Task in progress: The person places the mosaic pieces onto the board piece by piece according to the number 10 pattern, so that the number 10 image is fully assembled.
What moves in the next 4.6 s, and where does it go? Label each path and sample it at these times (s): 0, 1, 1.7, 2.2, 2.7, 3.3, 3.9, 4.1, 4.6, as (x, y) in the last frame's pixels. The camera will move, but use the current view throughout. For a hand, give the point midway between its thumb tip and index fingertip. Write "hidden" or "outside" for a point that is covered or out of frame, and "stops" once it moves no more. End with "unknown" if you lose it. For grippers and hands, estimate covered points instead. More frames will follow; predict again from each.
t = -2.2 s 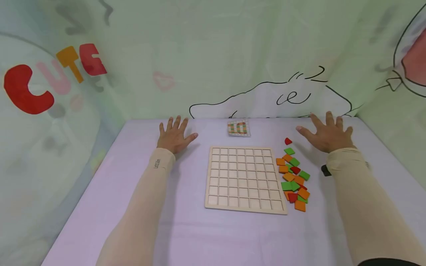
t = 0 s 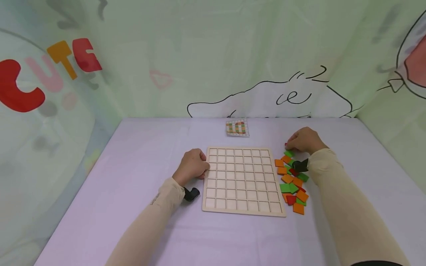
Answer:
orange square tile: (279, 163) (279, 163) (279, 163) (279, 163) (279, 163) (279, 163) (279, 163) (278, 162) (268, 155)
right hand: (297, 147) (273, 152) (269, 157) (268, 158) (268, 157) (289, 158) (288, 165) (286, 163) (279, 152)

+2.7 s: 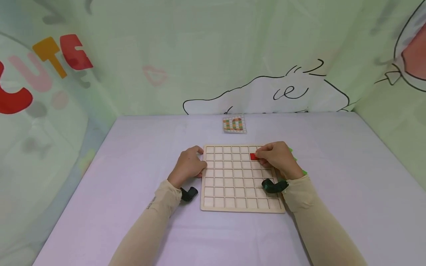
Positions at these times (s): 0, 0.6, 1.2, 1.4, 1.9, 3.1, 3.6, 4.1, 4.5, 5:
orange square tile: (277, 159) (277, 159) (277, 160) (276, 159) (266, 151) (246, 155) stops
right hand: (266, 154) (287, 155) (286, 161) (284, 159) (277, 148) (257, 152) (256, 152) (257, 151) (282, 148) (302, 168)

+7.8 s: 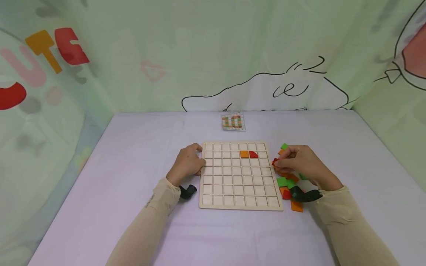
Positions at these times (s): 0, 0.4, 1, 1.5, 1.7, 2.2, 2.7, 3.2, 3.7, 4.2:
red quarter-circle tile: (275, 162) (264, 160) (240, 152) (236, 152) stops
right hand: (285, 161) (272, 157) (250, 148) (246, 148) (246, 148) (246, 149) (246, 148) (283, 142) (297, 147) (295, 148)

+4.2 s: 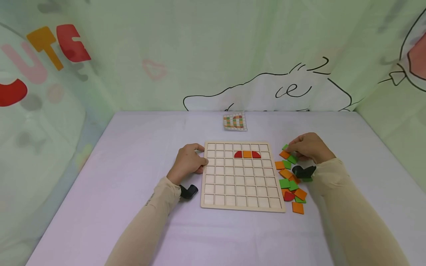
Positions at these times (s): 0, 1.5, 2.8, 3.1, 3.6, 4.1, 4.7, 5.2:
green square tile: (286, 147) (268, 154) (258, 162) stops
green square tile: (292, 159) hidden hidden hidden hidden (292, 160) (292, 157) (273, 154)
right hand: (297, 149) (279, 150) (269, 158) (268, 158) (285, 149) (299, 157) (300, 154) (285, 151)

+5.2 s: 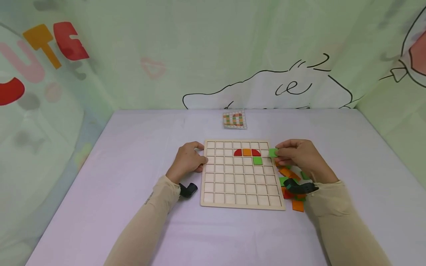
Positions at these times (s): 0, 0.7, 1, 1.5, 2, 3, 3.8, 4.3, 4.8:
green square tile: (273, 152) (252, 155) (245, 156) (240, 158) stops
orange square tile: (284, 152) (284, 152) (284, 152) (284, 152) (284, 152) hidden (282, 153) (284, 152) (270, 161)
right hand: (284, 149) (264, 152) (257, 152) (252, 155) (251, 156) (277, 144) (292, 151) (294, 148) (281, 158)

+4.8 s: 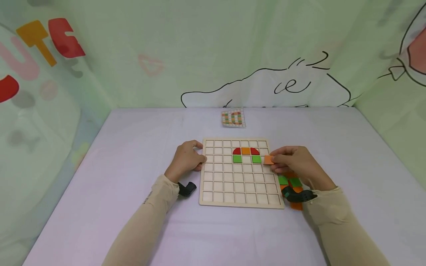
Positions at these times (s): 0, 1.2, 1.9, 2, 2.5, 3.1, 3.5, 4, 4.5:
orange square tile: (269, 160) (258, 168) stops
right hand: (280, 156) (270, 163) (283, 156) (288, 156) stops

